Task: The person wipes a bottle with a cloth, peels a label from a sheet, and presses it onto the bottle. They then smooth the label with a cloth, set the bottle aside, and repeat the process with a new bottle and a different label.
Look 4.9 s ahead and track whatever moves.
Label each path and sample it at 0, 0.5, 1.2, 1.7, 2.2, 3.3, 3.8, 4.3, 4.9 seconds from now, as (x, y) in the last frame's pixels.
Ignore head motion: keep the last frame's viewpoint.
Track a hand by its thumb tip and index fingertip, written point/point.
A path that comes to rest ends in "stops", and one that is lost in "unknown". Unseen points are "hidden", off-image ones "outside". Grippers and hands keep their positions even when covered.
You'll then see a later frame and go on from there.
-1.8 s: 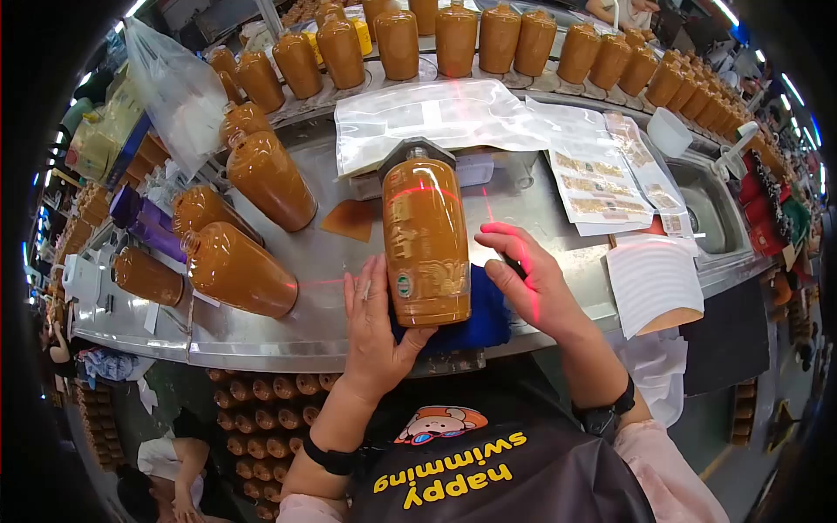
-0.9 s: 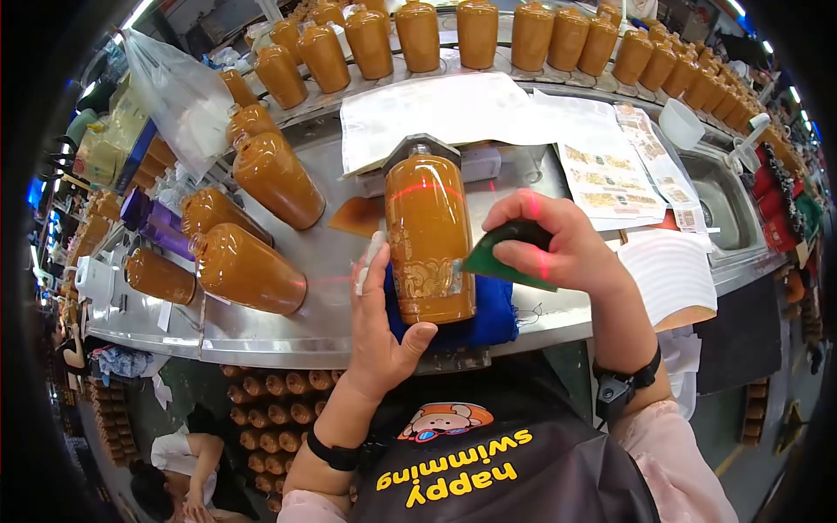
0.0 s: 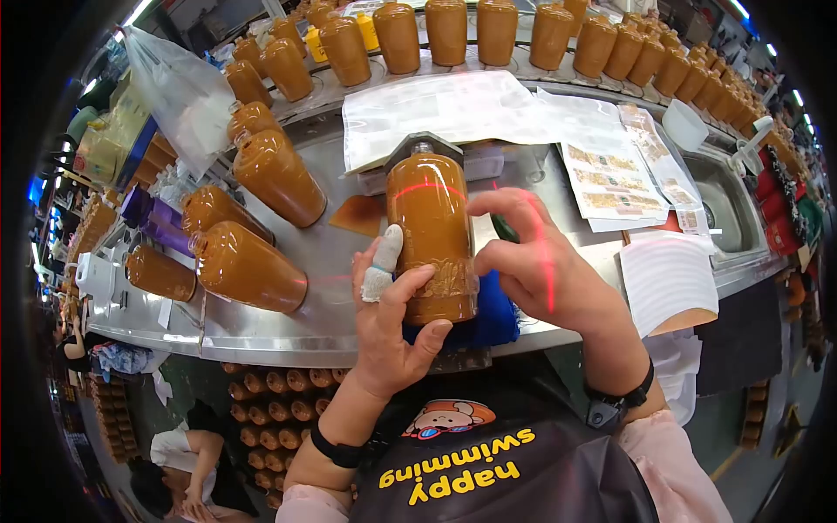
green rubber squeegee: (505, 228) (508, 243) (513, 264) (520, 244) (494, 276) (475, 255) (479, 268) (487, 306) (507, 266)
left hand: (450, 322)/(428, 270) (398, 281)/(385, 235) (412, 258)/(388, 216) (445, 302)/(379, 222) (465, 330)/(395, 239) (455, 325)/(386, 244) (452, 325)/(385, 247) (462, 326)/(391, 247) (457, 337)/(457, 283)
right hand: (507, 266)/(486, 264) (469, 276)/(485, 267) (474, 268)/(486, 265) (517, 231)/(518, 200) (496, 257)/(497, 240) (472, 267)/(470, 247) (476, 249)/(478, 237) (485, 301)/(474, 277) (504, 254)/(508, 249)

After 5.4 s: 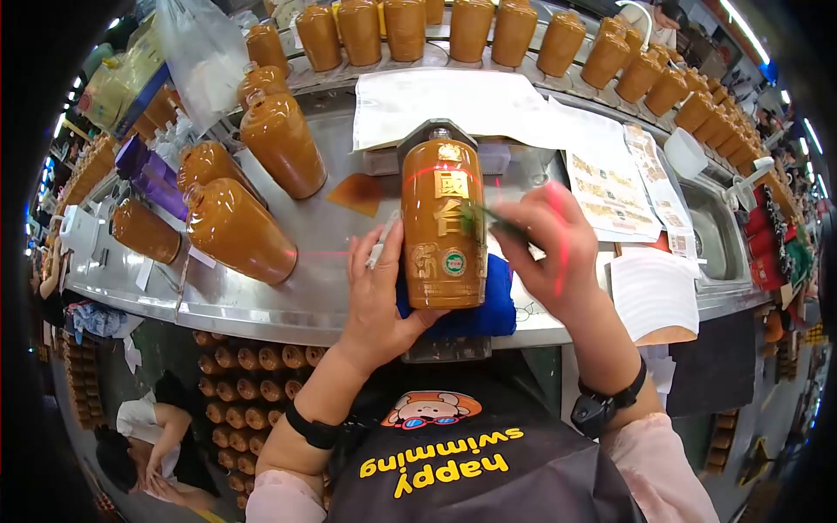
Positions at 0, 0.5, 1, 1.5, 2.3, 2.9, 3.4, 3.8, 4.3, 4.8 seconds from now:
green rubber squeegee: (497, 224) (466, 280) (466, 264) (503, 214) (447, 280) (481, 266) (502, 273) (529, 295) (517, 301) (515, 305)
left hand: (450, 309)/(397, 220) (451, 309)/(396, 217) (453, 309)/(394, 215) (448, 310)/(389, 221) (445, 309)/(391, 228) (454, 309)/(435, 242) (430, 306)/(396, 248) (429, 300)/(402, 229) (458, 279)/(417, 196) (462, 275)/(419, 189)
right hand: (500, 231)/(499, 206) (492, 301)/(483, 278) (485, 287)/(478, 265) (494, 227)/(497, 204) (450, 299)/(447, 272) (489, 244)/(486, 242) (505, 257)/(496, 257) (533, 275)/(525, 269) (514, 281)/(505, 277) (513, 284)/(503, 282)

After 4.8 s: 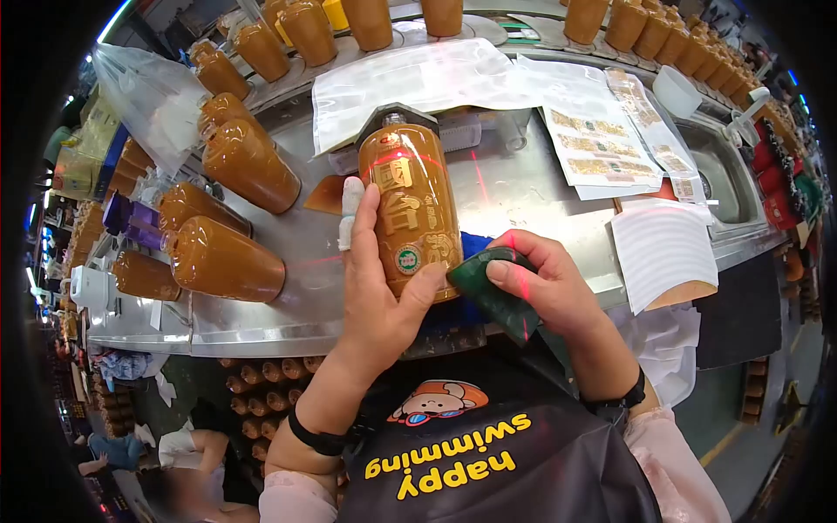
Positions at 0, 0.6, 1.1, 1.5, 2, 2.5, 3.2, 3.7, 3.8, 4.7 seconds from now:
brown ceramic bottle with gold lettering: (409, 211) (410, 212) (410, 213) (409, 213) (404, 214) (417, 221) (436, 225) (500, 241) (500, 239) (468, 231)
green rubber squeegee: (497, 290) (480, 295) hidden hidden hidden hidden hidden hidden (718, 321) hidden
white cover paper sheet: (664, 251) (664, 251) (664, 251) (664, 251) (664, 251) (664, 251) (673, 257) (688, 248) (689, 238) hidden
left hand: (432, 268)/(366, 187) (428, 272)/(367, 183) (408, 276)/(365, 201) (411, 309)/(365, 220) (382, 283)/(359, 215) (397, 313)/(362, 230) (408, 324)/(367, 239) (487, 355)/(441, 259) (484, 348)/(441, 259) (431, 321)/(420, 260)
right hand: (490, 269)/(481, 267) (478, 276)/(476, 271) (495, 284)/(472, 253) (491, 306)/(447, 280) (494, 296)/(445, 281) (569, 277)/(569, 255) (645, 312)/(654, 304) (697, 289)/(698, 289) (726, 280)/(722, 277) (740, 319)/(740, 294)

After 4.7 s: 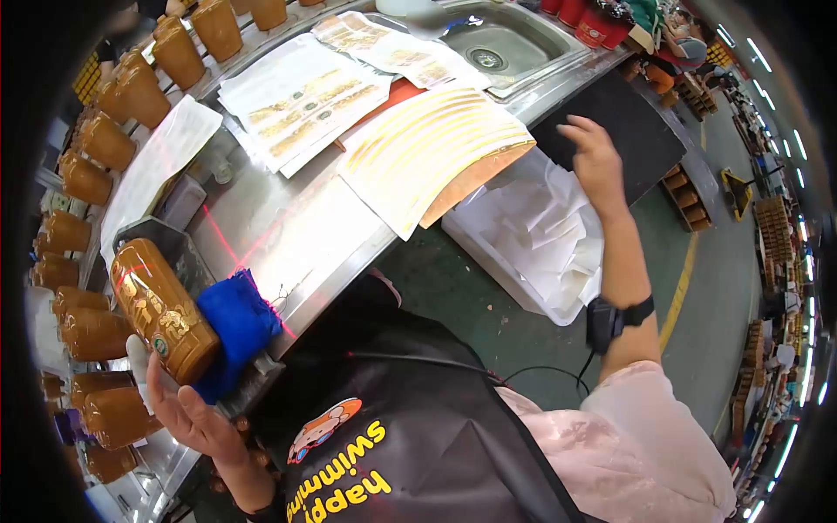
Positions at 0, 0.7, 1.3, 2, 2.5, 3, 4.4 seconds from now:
brown ceramic bottle with gold lettering: (162, 307) (153, 311) (146, 338) (112, 368) (119, 343) (130, 340) (139, 330)
thin gold decal strip: hidden hidden (302, 237) (214, 291) (158, 333) (178, 384) (183, 379)
left hand: (176, 389)/(149, 351) (206, 376)/(152, 362) (210, 364)/(140, 360) (165, 404)/(121, 344) (161, 387)/(163, 379) (176, 403)/(173, 398) (177, 389)/(168, 371)
right hand: (584, 151)/(564, 127) (463, 194)/(467, 188) (325, 214)/(329, 204) (163, 314)/(153, 315) (186, 289)/(162, 282) (187, 380)/(187, 365) (185, 369)/(182, 362)

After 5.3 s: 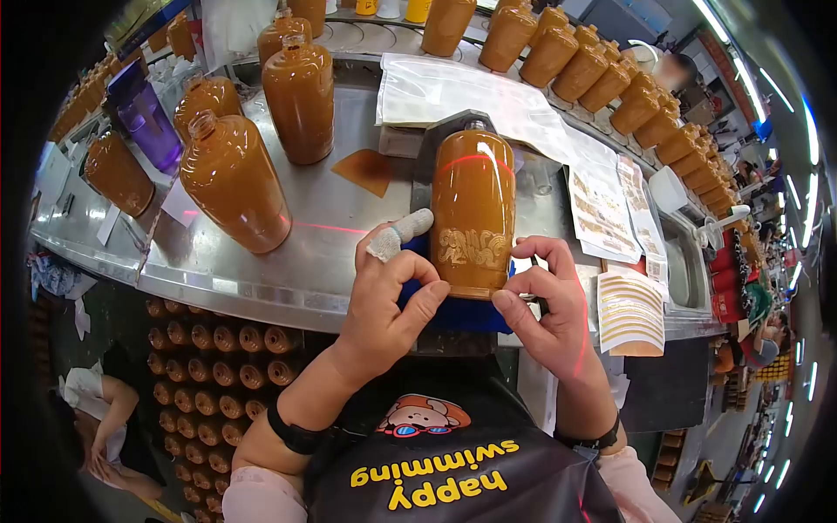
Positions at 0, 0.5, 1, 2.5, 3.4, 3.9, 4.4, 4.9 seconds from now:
thin gold decal strip: (472, 292) (481, 293) (480, 292) (513, 297) (512, 295) (502, 296) stops
left hand: (441, 289)/(431, 284) (451, 286)/(424, 244) (454, 284)/(426, 242) (463, 326)/(486, 329) (460, 321)/(486, 321) (449, 321)/(465, 321) stops
right hand: (498, 302)/(507, 298) (505, 299)/(514, 296) (506, 297)/(513, 294) (529, 300)/(533, 304) (536, 308)/(540, 305) (547, 307)/(547, 306) (541, 304)/(543, 305) (540, 297)/(538, 303)

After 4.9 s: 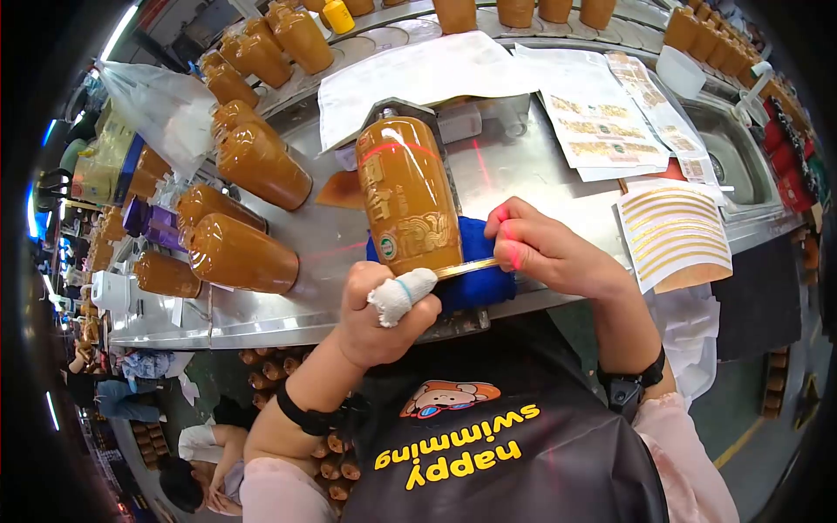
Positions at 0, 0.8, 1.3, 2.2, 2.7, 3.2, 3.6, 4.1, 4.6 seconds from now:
thin gold decal strip: (458, 269) (444, 271) (459, 269) (450, 271) (448, 272) (447, 271) (449, 271) (438, 274) (426, 278)
left hand: (418, 313)/(426, 307) (409, 283)/(379, 251) (423, 309)/(436, 310) (419, 311)/(428, 307) (419, 309)/(426, 310) (418, 311)/(426, 310) (420, 307)/(429, 310) (434, 290)/(463, 282) (426, 284)/(380, 229)
right hand: (495, 260)/(508, 265) (494, 267)/(511, 261) (496, 266)/(509, 260) (491, 271)/(504, 262) (485, 271)/(497, 260) (480, 271)/(493, 260) (476, 272)/(493, 261) (474, 273)/(484, 259) (474, 273)/(485, 261)

